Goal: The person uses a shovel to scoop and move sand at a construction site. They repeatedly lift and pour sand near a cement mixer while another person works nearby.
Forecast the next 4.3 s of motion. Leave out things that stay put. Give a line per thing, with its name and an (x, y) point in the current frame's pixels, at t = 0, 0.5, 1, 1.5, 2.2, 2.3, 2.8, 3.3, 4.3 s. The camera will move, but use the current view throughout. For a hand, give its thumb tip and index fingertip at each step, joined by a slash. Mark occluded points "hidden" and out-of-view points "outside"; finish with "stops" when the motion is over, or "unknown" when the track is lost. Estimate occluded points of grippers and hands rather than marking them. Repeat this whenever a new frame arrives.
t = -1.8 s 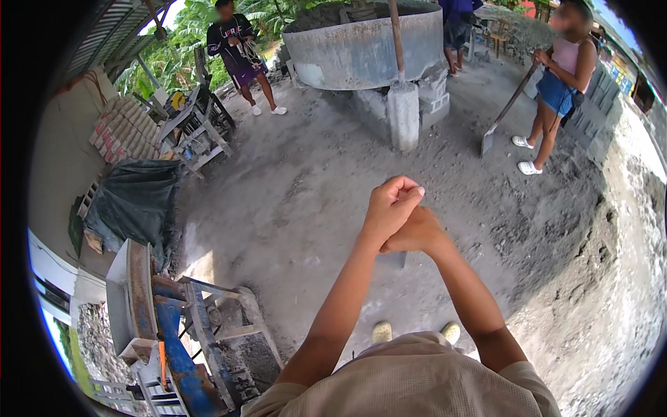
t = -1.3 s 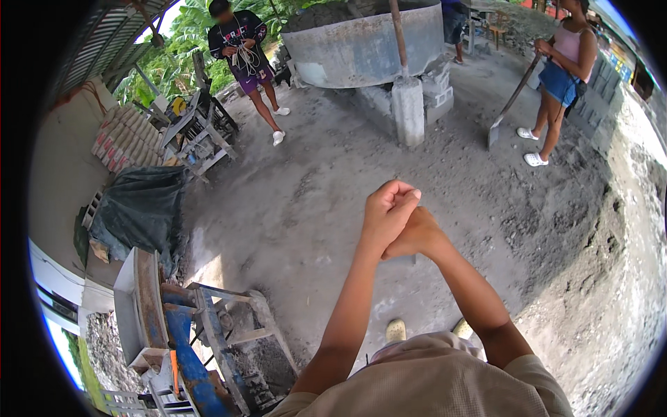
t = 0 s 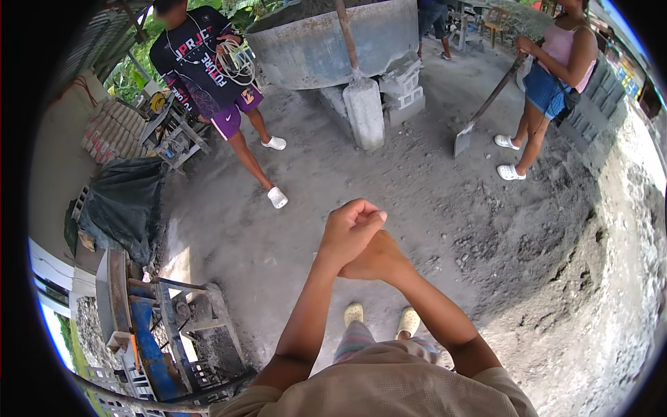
left hand: (381, 215)/(378, 217) (345, 209)/(342, 211) (334, 205)/(332, 206) (344, 197)/(342, 194) (337, 207)/(337, 212) (324, 209)/(325, 213) (276, 231)/(275, 236) (256, 233)/(256, 234) (265, 236)/(265, 235)
right hand: (339, 262)/(341, 247) (313, 256)/(316, 244) (300, 250)/(303, 239) (298, 248)/(303, 232) (297, 262)/(310, 245) (292, 263)/(300, 248) (270, 273)/(271, 267) (256, 269)/(255, 265) (260, 265)/(260, 262)

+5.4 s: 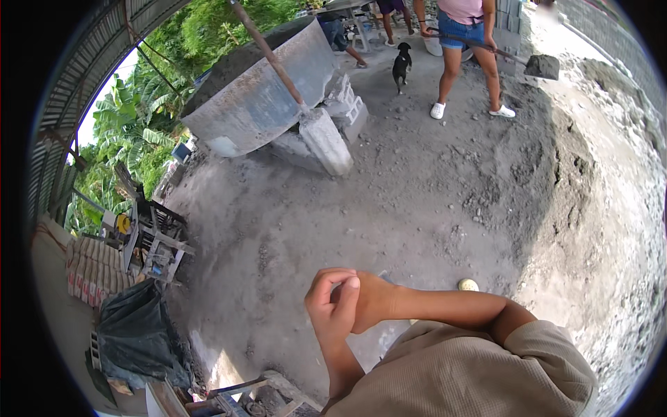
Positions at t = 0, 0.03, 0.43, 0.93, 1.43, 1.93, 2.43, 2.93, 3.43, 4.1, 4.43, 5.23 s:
metal shovel with dark D-handle: (336, 295) (335, 295) (345, 283) (344, 276) (335, 271) (335, 263) (353, 254) (358, 255) (352, 271) (346, 287) (413, 284) (622, 222)
left hand: (352, 282)/(349, 278) (353, 281)/(350, 278) (361, 271)/(360, 269) (363, 262)/(362, 262) (352, 261)/(352, 260) (355, 250)/(355, 249) (373, 241)/(372, 240) (378, 242)/(377, 242) (364, 262)/(359, 251) (387, 276)/(374, 265) (443, 262)/(436, 255) (621, 263)/(626, 258)
right hand: (351, 318)/(346, 315) (351, 318)/(345, 315) (355, 308)/(349, 305) (352, 300)/(350, 298) (348, 298)/(344, 295) (349, 292)/(345, 287) (360, 284)/(357, 279) (360, 286)/(357, 278) (362, 289)/(363, 281) (378, 286)/(366, 276) (446, 286)/(439, 275) (655, 276)/(660, 274)

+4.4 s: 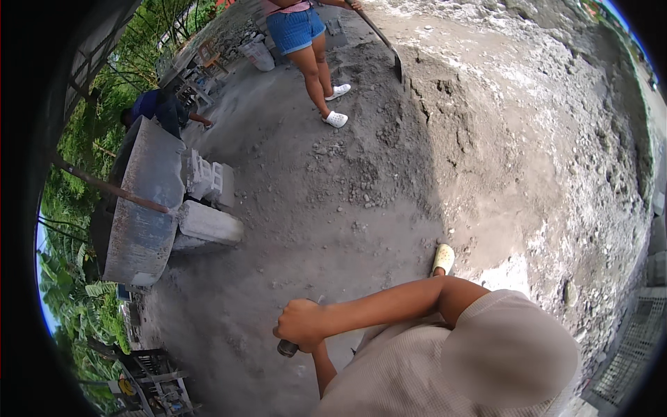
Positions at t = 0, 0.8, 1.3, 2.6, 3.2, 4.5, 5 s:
metal shovel with dark D-handle: (290, 345) (492, 145) (453, 81) (492, 120) (492, 105) (500, 66) (478, 97)
left hand: (315, 304)/(307, 300) (522, 183)/(527, 174) (490, 112)/(488, 104) (497, 169)/(480, 151) (530, 137)/(527, 126) (551, 77)/(549, 70) (515, 122)/(511, 111)
right hand: (307, 340)/(297, 334) (578, 192)/(589, 180) (501, 92)/(514, 81) (527, 140)/(530, 135) (576, 128)/(583, 113) (595, 31)/(598, 24) (541, 101)/(547, 90)

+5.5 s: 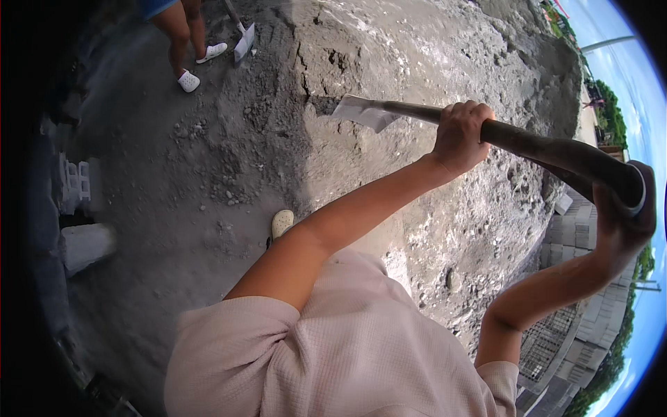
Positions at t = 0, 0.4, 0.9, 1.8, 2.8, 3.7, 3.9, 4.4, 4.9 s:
metal shovel with dark D-handle: (431, 115) (401, 159) (455, 119) (469, 89) (471, 138) (415, 111) (343, 128) (331, 146) (334, 162)
left hand: (487, 137)/(490, 122) (419, 161)/(401, 136) (507, 153)/(512, 137) (508, 119)/(503, 103) (550, 180)/(556, 156) (495, 147)/(503, 132) (377, 136)/(367, 115) (348, 144)/(345, 137) (339, 168)/(339, 158)
right hand: (598, 177)/(614, 165) (484, 223)/(500, 214) unknown

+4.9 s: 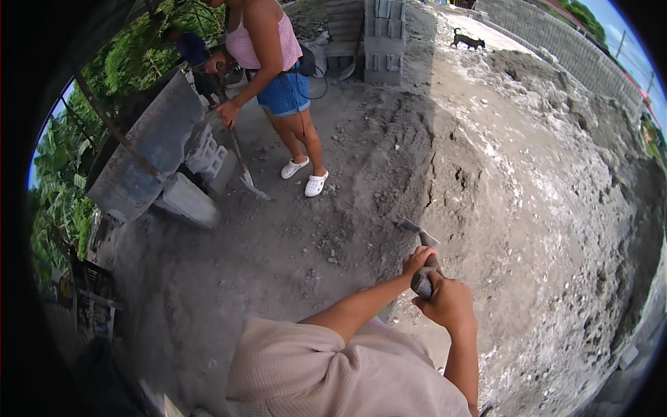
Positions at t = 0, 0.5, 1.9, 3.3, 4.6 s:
metal shovel with dark D-handle: (428, 250) (431, 240) (428, 243) (426, 251) (536, 174)
left hand: (432, 263)/(435, 255) (441, 259)/(442, 248) (438, 268)/(441, 255) (441, 269)/(438, 258) (585, 207)/(587, 190)
right hand: (417, 304)/(430, 289) (431, 291)/(444, 275) (427, 304)/(441, 290) (422, 311)/(436, 293) (643, 176)/(648, 172)

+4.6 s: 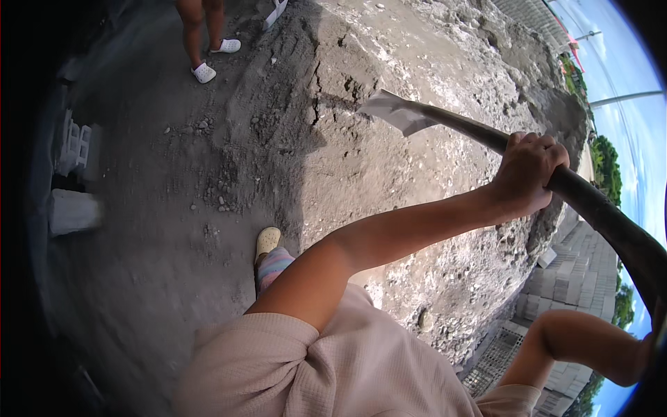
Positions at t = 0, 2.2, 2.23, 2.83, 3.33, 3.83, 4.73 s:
metal shovel with dark D-handle: (485, 136) (340, 217) (339, 214) (341, 174) (300, 207) (385, 181) (449, 163)
left hand: (533, 175)/(542, 162) (352, 223)/(353, 216) (351, 226)/(353, 221) (409, 193)/(407, 175) (345, 213)/(329, 190) (443, 196)/(441, 187) (507, 144)/(499, 126)
right hand: (637, 249)/(640, 238) (366, 293)/(371, 284) (365, 301)/(371, 291) (529, 323)/(548, 314) (370, 314)/(374, 308) (549, 307)/(570, 287) (628, 144)/(637, 138)

